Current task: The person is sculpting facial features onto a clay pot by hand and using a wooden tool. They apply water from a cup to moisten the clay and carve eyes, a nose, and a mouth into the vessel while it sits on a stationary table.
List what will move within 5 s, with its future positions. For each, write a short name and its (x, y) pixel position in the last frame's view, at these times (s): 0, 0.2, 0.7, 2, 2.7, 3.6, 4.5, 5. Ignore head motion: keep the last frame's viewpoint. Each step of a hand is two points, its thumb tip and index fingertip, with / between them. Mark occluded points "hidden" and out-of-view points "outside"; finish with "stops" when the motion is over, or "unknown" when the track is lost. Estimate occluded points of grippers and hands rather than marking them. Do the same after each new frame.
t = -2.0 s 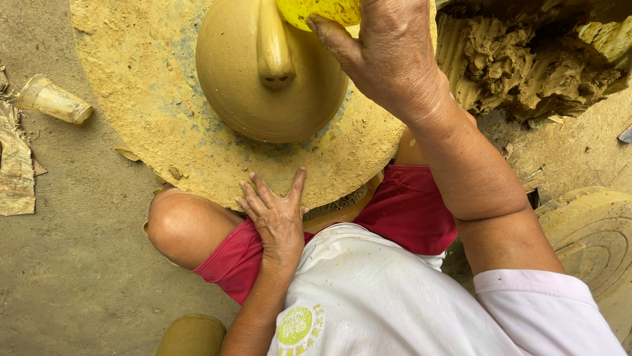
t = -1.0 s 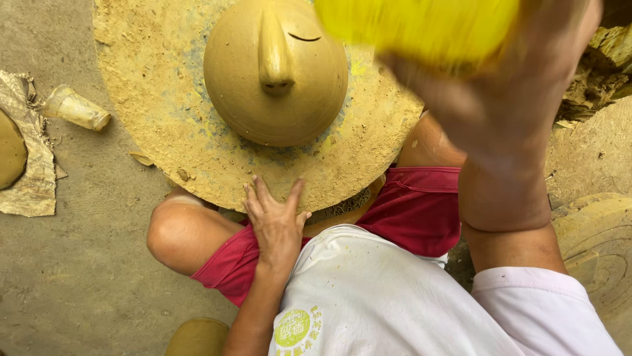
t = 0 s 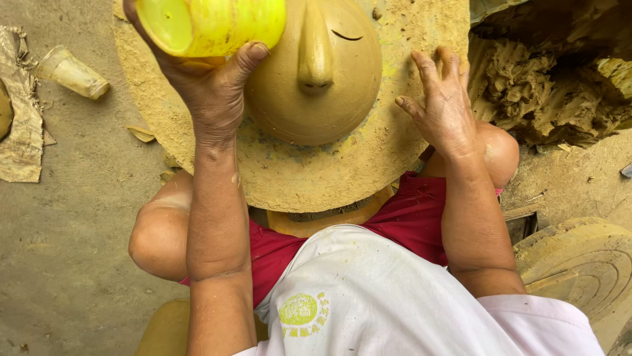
yellow-green plastic cup: (211, 26) (217, 25) (229, 21) (236, 22) (240, 25) (243, 21) (242, 19) (247, 18)
left hand: (262, 53)/(137, 1) (270, 51)/outside (271, 43)/outside (271, 32)/outside (273, 34)/outside (280, 34)/outside (272, 33)/outside (276, 32)/outside
right hand: (396, 105)/(416, 54) (394, 105)/(412, 54) (393, 107)/(410, 55) (391, 111)/(408, 58) (391, 114)/(410, 58) (389, 114)/(411, 56) stops

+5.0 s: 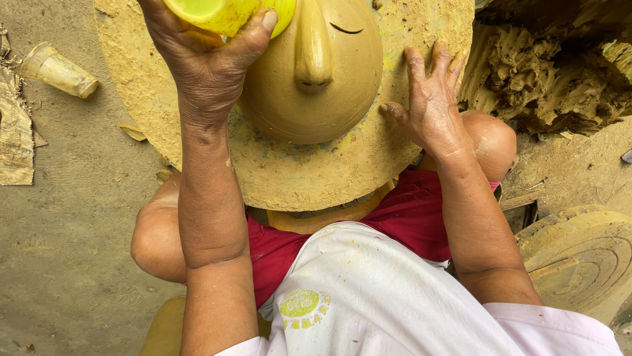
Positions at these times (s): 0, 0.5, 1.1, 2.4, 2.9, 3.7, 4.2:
yellow-green plastic cup: (229, 16) (109, 23) (346, 231) (380, 5) (385, 8) (386, 11) hidden
left hand: (263, 29)/outside (196, 54)/(106, 19) (361, 272)/(319, 187) (216, 112)/(185, 103) (217, 111)/(184, 102) (217, 108)/(183, 100) (212, 110)/(177, 104)
right hand: (383, 109)/(408, 49) (383, 111)/(408, 48) (400, 239)/(405, 156) (379, 21)/outside (383, 25)/outside (383, 23)/outside unknown

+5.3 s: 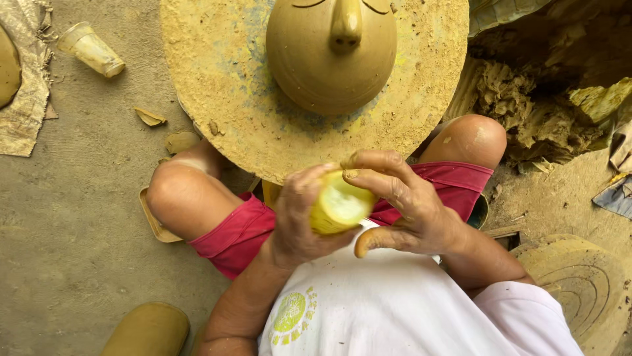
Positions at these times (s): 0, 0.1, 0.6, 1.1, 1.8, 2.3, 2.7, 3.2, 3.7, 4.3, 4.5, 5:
yellow-green plastic cup: (341, 202) (206, 284) (117, 256) (112, 182) hidden hidden hidden hidden hidden hidden (104, 131) (104, 131)
left hand: (356, 230)/(314, 178) (278, 247)/(190, 233) (152, 234)/(109, 254) (147, 182)/(115, 180) (126, 161)/(109, 163) (211, 212)/(205, 208) (231, 206)/(215, 201) (239, 182)/(229, 175) (252, 201)/(250, 180) (216, 157)/(207, 153) (209, 139)/(181, 133) (196, 121)/(186, 115)
right hand: (356, 253)/(347, 174) (338, 261)/(328, 193) (346, 194)/(335, 161) (341, 181)/(330, 146) (350, 171)/(344, 132) (353, 168)/(353, 128) (362, 164)/(356, 124) (360, 155)/(353, 114) (349, 157)/(349, 111) (349, 163)/(347, 115) (357, 163)/(356, 117) (357, 153)/(365, 112)

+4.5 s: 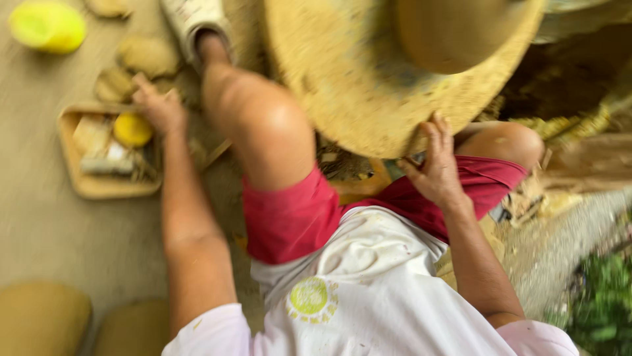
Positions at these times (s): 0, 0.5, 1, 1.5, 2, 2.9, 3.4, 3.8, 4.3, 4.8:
thin wooden carving stick: hidden hidden hidden (421, 223) (426, 229) (410, 214) (465, 140) (515, 73) (475, 71) (482, 72)
left hand: (174, 91)/(133, 70) (155, 62)/(141, 48) (80, 70)/(16, 41) (406, 222)/(420, 213) (423, 231)/(432, 227) (374, 203)/(376, 190) (379, 191)/(380, 181) (435, 51)/outside (432, 25)/outside (422, 86)/outside
right hand: (401, 165)/(423, 123) (398, 156)/(420, 120) (388, 167)/(412, 129) (421, 216)/(420, 195) (424, 226)/(428, 219) (401, 201)/(408, 199) (420, 188)/(425, 188) (507, 83)/(507, 80) (476, 78)/(473, 76) (483, 78)/(482, 77)

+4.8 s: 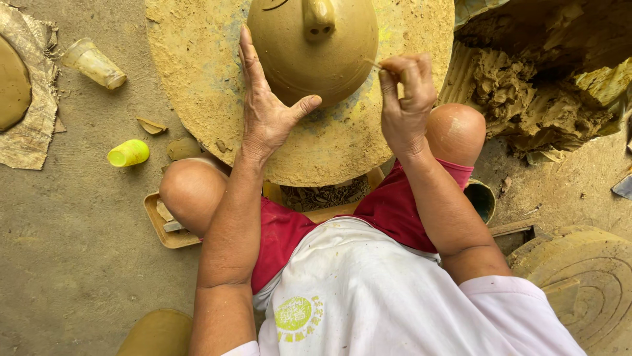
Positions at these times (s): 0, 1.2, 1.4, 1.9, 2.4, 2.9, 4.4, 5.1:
thin wooden carving stick: (374, 64) (378, 87) (338, 101) (331, 89) (346, 98) (325, 108) (322, 103) (373, 51)
left hand: (324, 104)/(243, 33) (231, 58)/(235, 72) (240, 63)/(227, 53) (248, 59)/(250, 55) (257, 61)/(241, 52) (316, 107)/(249, 24) (296, 94)/(220, 29) (218, 51)/(223, 52)
right hand: (380, 68)/(376, 68) (378, 89)/(377, 84) (351, 102)/(352, 98) (338, 105)/(340, 83) (348, 108)/(350, 91) (333, 120)/(328, 99) (333, 121)/(325, 100) (379, 56)/(374, 56)

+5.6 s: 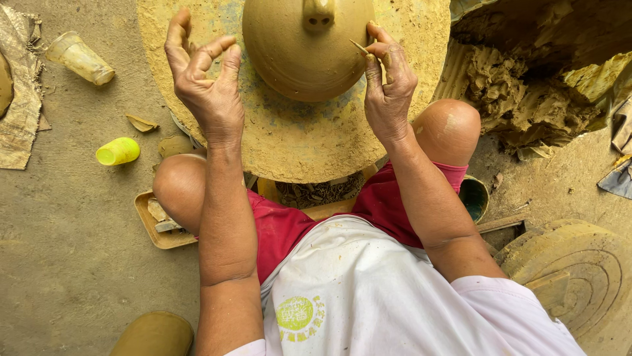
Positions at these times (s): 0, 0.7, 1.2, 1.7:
left hand: (231, 46)/(219, 33) (260, 58)/(206, 19) (215, 41)/(221, 44) (231, 41)/(235, 38)

